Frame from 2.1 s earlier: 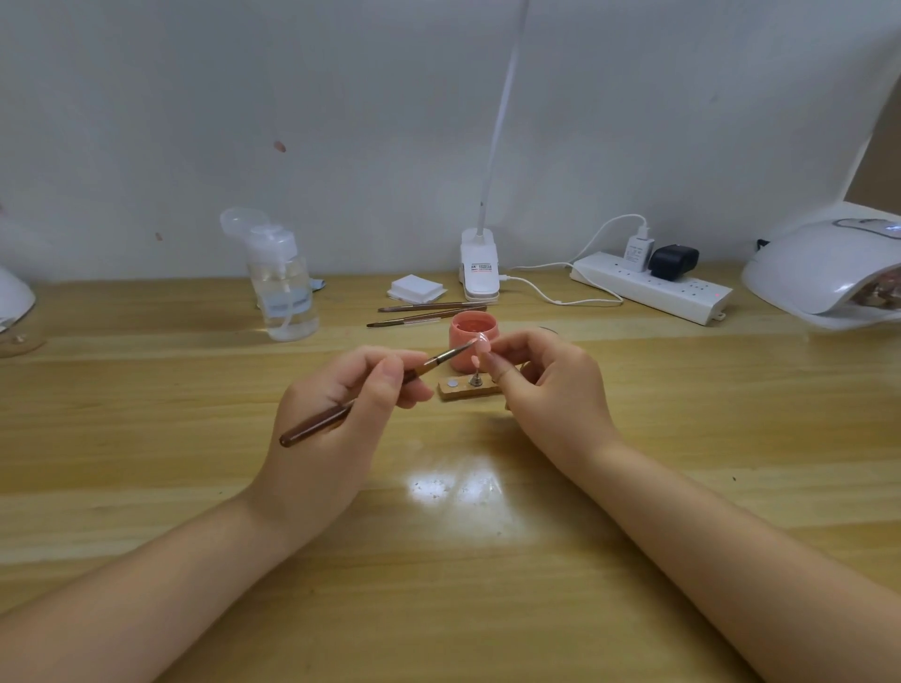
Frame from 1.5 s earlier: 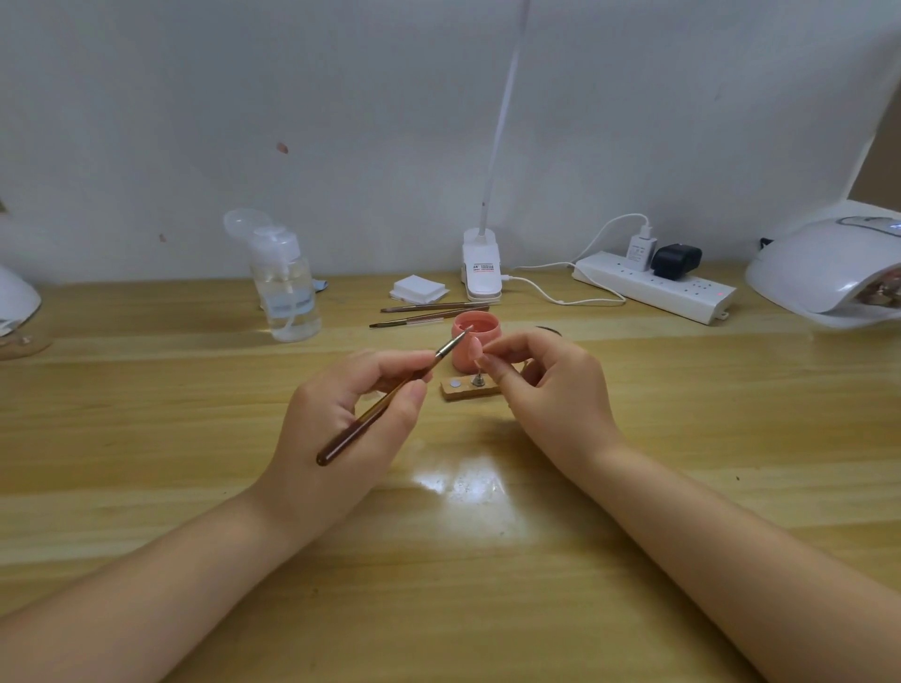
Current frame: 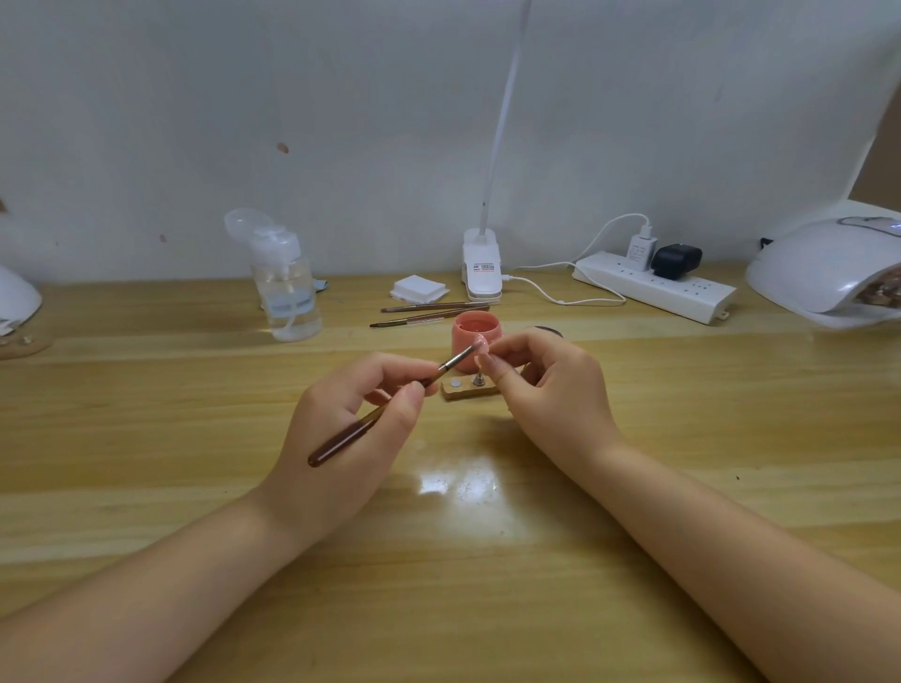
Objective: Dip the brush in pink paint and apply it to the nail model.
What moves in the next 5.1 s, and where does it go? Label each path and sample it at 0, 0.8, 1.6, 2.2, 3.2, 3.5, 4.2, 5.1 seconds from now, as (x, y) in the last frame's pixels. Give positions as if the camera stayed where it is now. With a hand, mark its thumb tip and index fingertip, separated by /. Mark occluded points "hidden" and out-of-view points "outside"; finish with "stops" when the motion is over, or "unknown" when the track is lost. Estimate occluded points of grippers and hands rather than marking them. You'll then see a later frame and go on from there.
brown nail art brush: (397, 401) (403, 400) (392, 399) (388, 405) (401, 398) (393, 410) (388, 409) (370, 398)
left hand: (420, 384)/(442, 372) (430, 386)/(455, 363) (409, 376)/(435, 363) (407, 379)/(433, 373) (427, 387)/(446, 353) (419, 396)/(444, 378) (415, 388)/(441, 378) (395, 371)/(420, 363)

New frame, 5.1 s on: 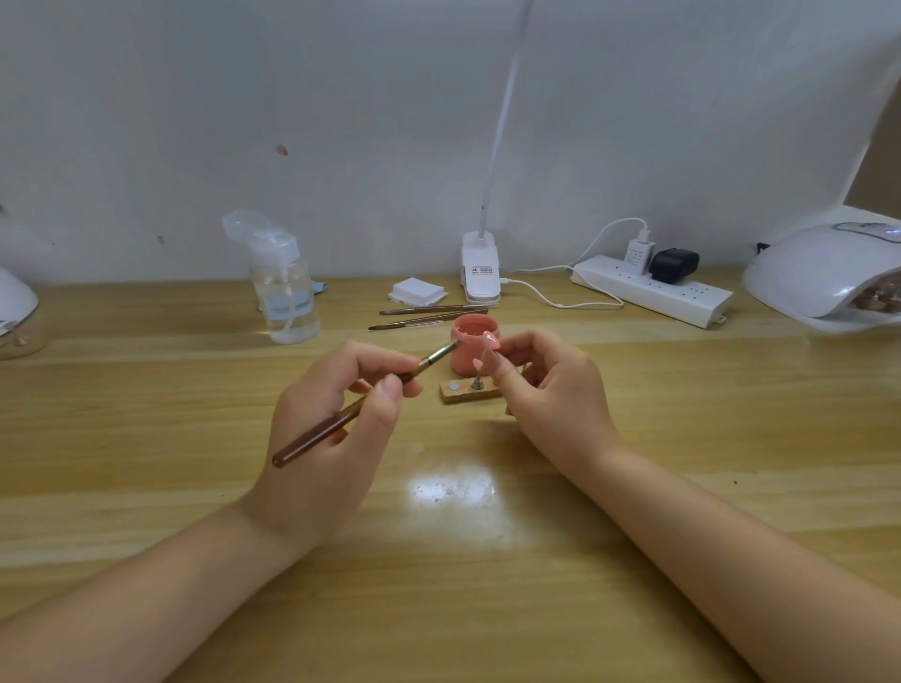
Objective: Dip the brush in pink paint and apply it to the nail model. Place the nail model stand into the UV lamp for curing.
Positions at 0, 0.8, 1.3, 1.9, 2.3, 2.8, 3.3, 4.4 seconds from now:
brown nail art brush: (369, 401) (412, 359) (420, 359) (424, 365) (410, 360) (405, 358) (378, 347) (709, 339)
nail tip on metal peg: (489, 344) (472, 354) (466, 363) (467, 384) (466, 383) (466, 383) (447, 389) hidden
rectangular wooden nail stand: (491, 389) (491, 389) (491, 389) (491, 389) (491, 389) (491, 389) (492, 404) outside
left hand: (395, 375)/(420, 367) (452, 406)/(444, 347) (448, 404)/(448, 339) (451, 425)/(458, 348) (436, 412)/(437, 342) (434, 409)/(430, 338) (417, 386)/(404, 326) (735, 365)/(745, 318)
right hand: (483, 350)/(485, 350) (472, 361)/(476, 366) (465, 363)/(468, 376) (465, 382)/(470, 388) (570, 328)/(564, 326) (576, 389)/(557, 360) (555, 428)/(561, 410) outside

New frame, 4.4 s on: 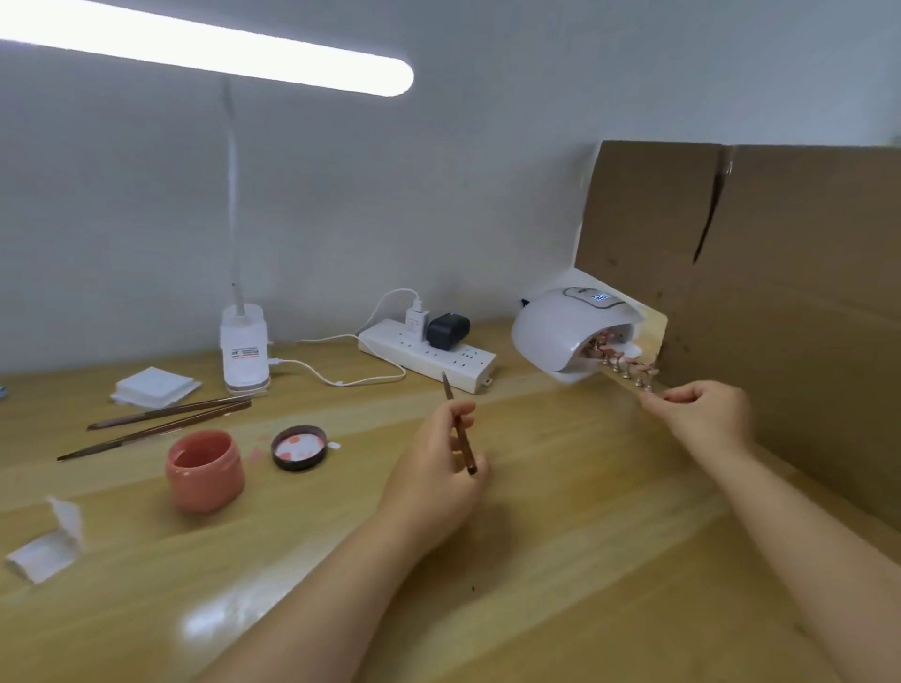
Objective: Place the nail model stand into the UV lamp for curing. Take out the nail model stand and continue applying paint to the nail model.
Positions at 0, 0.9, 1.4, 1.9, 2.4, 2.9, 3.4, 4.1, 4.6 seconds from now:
brown nail art brush: (459, 424) (456, 422) (447, 418) (436, 413) (439, 411) (403, 383) (21, 450) outside outside
rectangular wooden nail stand: (628, 380) (595, 354) stops
left hand: (482, 446)/(484, 402) (479, 452)/(481, 405) (470, 443)/(471, 392) (461, 436)/(464, 391) (475, 433)/(453, 377) (397, 434)/(407, 422) (21, 522)/outside outside outside
right hand: (638, 392)/(658, 403) (592, 370)/(606, 383) (609, 325)/(618, 337) (595, 297)/(584, 296) (568, 310)/(584, 291) (392, 388)/(399, 415) outside/(7, 495) outside outside

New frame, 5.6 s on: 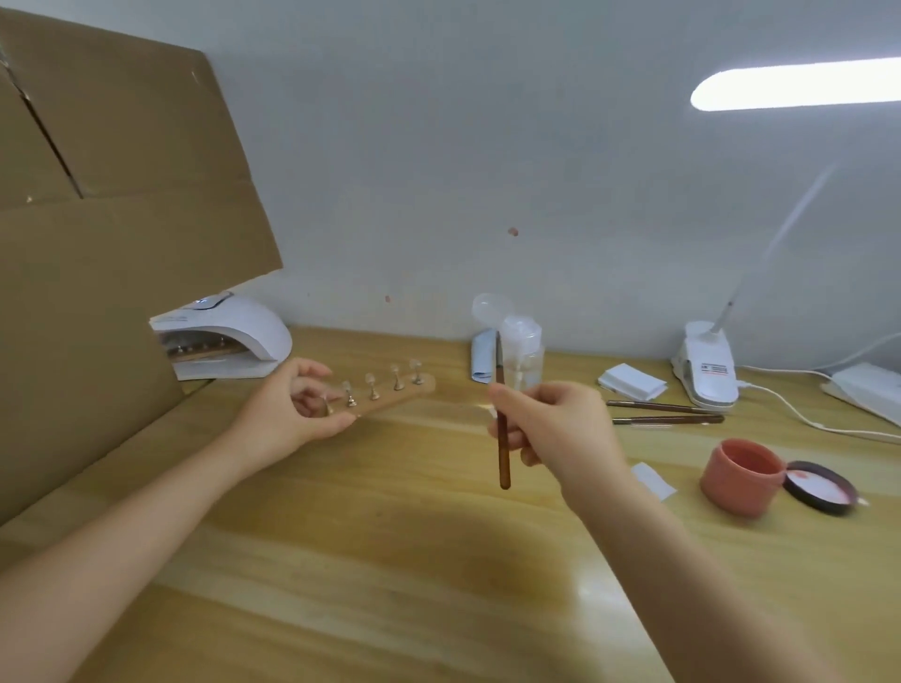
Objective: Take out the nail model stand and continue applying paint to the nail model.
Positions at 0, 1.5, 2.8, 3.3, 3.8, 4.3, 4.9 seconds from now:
brown nail art brush: (503, 411) (753, 531) (733, 398) (692, 373) (663, 382) (633, 395) (747, 478)
rounded wooden nail stand: (374, 401) outside stops
nail tip on metal peg: (417, 370) hidden (870, 561) (870, 561) (873, 561) (871, 565) (895, 541)
left hand: (354, 423)/(331, 380) (775, 545)/(764, 524) (726, 391)/(731, 414) (688, 367)/(705, 382) (657, 380)/(686, 390) (622, 394)/(648, 404) (775, 462)/(795, 473)
right hand: (492, 391)/(497, 417) (754, 471)/(784, 560) (847, 601)/(870, 518) (855, 583)/(859, 547) (848, 570)/(856, 569) (851, 570)/(858, 571) (874, 547)/(888, 556)

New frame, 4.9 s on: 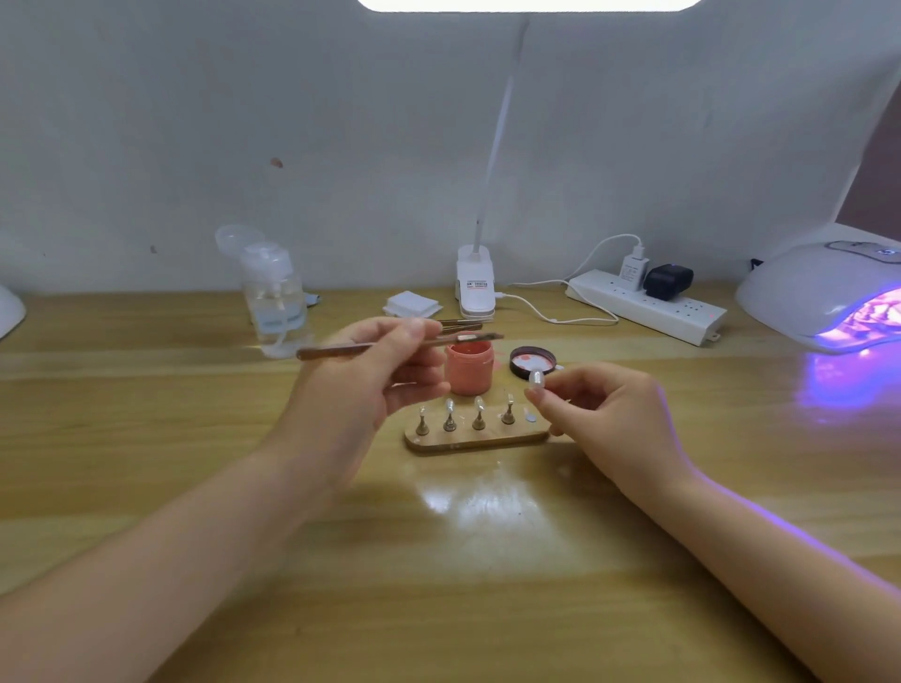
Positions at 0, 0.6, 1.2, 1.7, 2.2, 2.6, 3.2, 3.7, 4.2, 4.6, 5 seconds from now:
brown nail art brush: (401, 345) (436, 443) (443, 454) (444, 450) (439, 452) (425, 434) (419, 451) (385, 313) (459, 273) (448, 282) (419, 277)
nail tip on metal peg: (535, 382) (525, 384) (521, 386) (521, 386) (523, 387) (522, 388) (523, 388) (534, 379) (510, 408) (484, 441) (476, 451)
left hand: (419, 326)/(440, 335) (464, 421)/(487, 395) (475, 431)/(492, 408) (474, 429)/(495, 408) (469, 428)/(492, 410) (460, 412)/(474, 399) (452, 420)/(484, 415) (432, 311)/(443, 322) (460, 294)/(454, 298) (460, 297)/(450, 308) (444, 283)/(435, 305)
right hand: (531, 392)/(536, 395) (520, 400)/(521, 393) (518, 404)/(519, 392) (519, 405)/(519, 393) (519, 401)/(515, 396) (518, 397)/(515, 400) (521, 396)/(518, 397) (530, 386)/(532, 390) (512, 417)/(514, 421) (482, 441)/(490, 452) (475, 452)/(480, 453)

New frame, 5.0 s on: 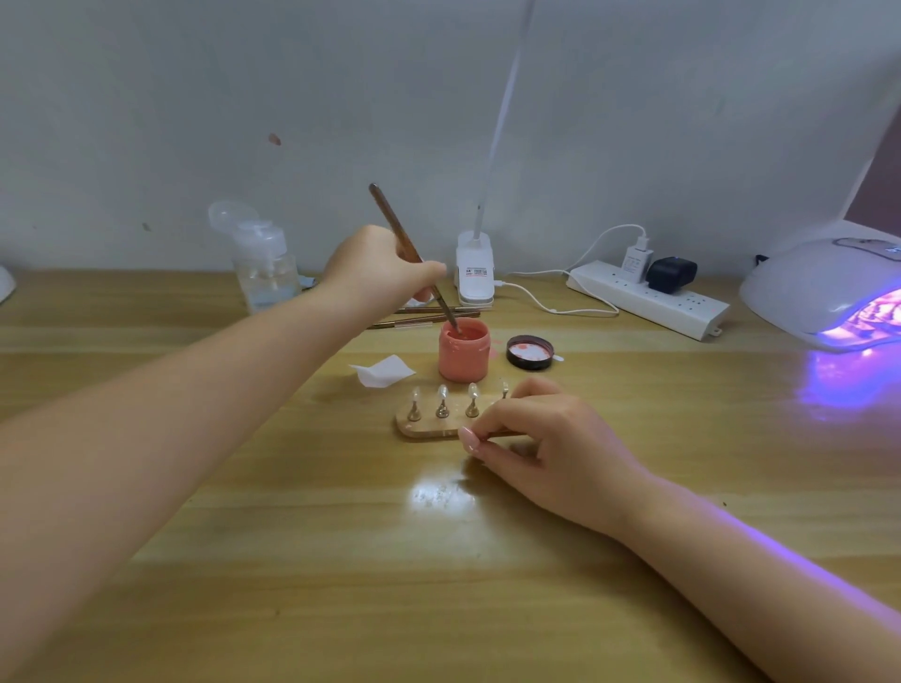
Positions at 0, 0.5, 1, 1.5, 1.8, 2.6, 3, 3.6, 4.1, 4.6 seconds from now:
brown nail art brush: (415, 259) (434, 267) (377, 275) (340, 303) (332, 350) (362, 356) (421, 413) (401, 405) (401, 432) (393, 363)
nail tip on metal peg: (467, 438) (467, 439) (464, 434) (530, 368) (524, 380) (518, 368) (509, 375) (507, 377) (509, 374) (513, 368)
left hand: (441, 266)/(431, 289) (458, 274)/(442, 297) (398, 269)/(396, 279) (363, 294)/(362, 308) (356, 337)/(357, 351) (412, 332)/(398, 345) (464, 391)/(477, 380) (448, 379)/(454, 389) (458, 405)/(465, 405) (451, 342)/(448, 356)
right hand: (467, 439)/(473, 441) (465, 439)/(473, 439) (461, 437)/(465, 433) (526, 375)/(528, 377) (521, 385)/(521, 389) (510, 377)/(512, 385) (502, 384)/(500, 385) (502, 386)/(502, 388) (504, 384)/(507, 382) (508, 376)/(511, 381)

